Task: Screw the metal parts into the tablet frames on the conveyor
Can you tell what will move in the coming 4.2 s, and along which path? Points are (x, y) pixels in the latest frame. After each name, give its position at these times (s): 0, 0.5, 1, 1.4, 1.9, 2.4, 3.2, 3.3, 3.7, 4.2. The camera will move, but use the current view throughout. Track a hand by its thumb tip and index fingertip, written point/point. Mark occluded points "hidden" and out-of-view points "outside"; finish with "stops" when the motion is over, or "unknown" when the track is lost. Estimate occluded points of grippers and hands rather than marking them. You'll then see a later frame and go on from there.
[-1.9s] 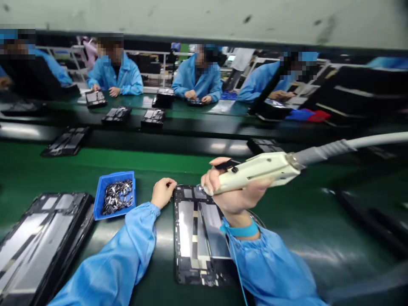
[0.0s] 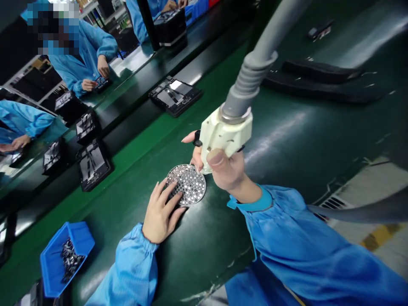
left hand: (183, 209)/(183, 195) (185, 192)/(185, 195) (185, 189)/(182, 191) (194, 198)/(192, 180) (184, 184)/(187, 167) (183, 180)/(185, 163) (196, 183)/(193, 171) (195, 183)/(194, 179) (186, 179)/(186, 181) (180, 182)/(179, 184)

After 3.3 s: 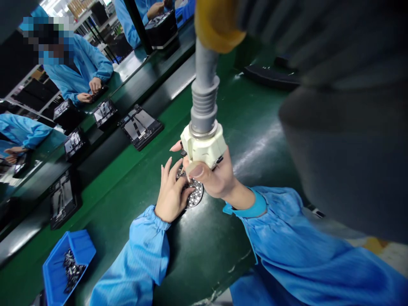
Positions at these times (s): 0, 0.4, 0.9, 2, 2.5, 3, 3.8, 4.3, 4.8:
cream electric screwdriver: (203, 145) (202, 145) (204, 146) (206, 148) (204, 153) (193, 167) (163, 185) (163, 186) (159, 193)
black tablet frame with silver panels: (140, 127) (140, 127) (140, 127) (140, 127) (117, 149) (113, 154) (148, 224) stops
left hand: (192, 186)/(191, 182) (182, 183)/(183, 185) (177, 185)/(176, 187) (176, 186)/(177, 188) (114, 159)/(107, 162) (104, 153)/(102, 157) unknown

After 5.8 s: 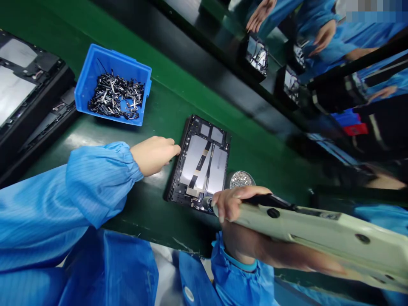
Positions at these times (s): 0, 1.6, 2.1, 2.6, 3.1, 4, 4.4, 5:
cream electric screwdriver: (312, 234) outside (359, 202) (359, 200) (362, 200) hidden hidden (281, 61)
small metal bracket: hidden (173, 150) (168, 145) (171, 144) (180, 129) (193, 108) (190, 112) hidden
left hand: (163, 159)/(171, 160) (203, 192)/(199, 191) (172, 152)/(156, 142) (173, 151)/(159, 147) (172, 139)/(164, 139) (186, 106)/(186, 109) (182, 108)/(186, 110) (185, 115)/(188, 116)
right hand: (345, 260)/(239, 199) outside/(340, 197) (379, 215)/(301, 170) (390, 212)/(299, 167) (395, 210)/(305, 169) unknown

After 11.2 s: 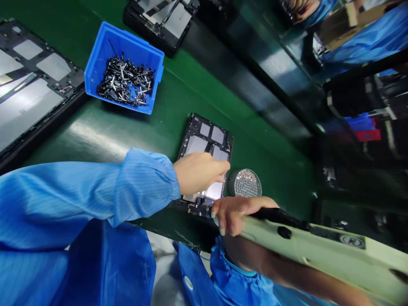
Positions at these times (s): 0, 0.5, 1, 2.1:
cream electric screwdriver: (319, 251) outside (390, 221) (368, 193)
small metal bracket: hidden hidden (218, 166) (193, 113)
left hand: (217, 177)/(211, 176) (217, 183)/(209, 186) (224, 160)/(211, 157) (191, 107)/(188, 111)
right hand: (278, 237)/(229, 217) (398, 271)/(341, 233) outside/(324, 182) outside/(321, 158)

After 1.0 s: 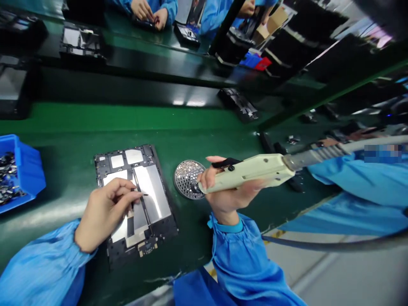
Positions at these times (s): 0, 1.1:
cream electric screwdriver: (250, 173) (219, 165)
small metal bracket: (143, 196) (108, 157)
left hand: (140, 191)/(136, 189) (102, 155)/(102, 159)
right hand: (264, 182)/(210, 161) (261, 170)/(192, 147)

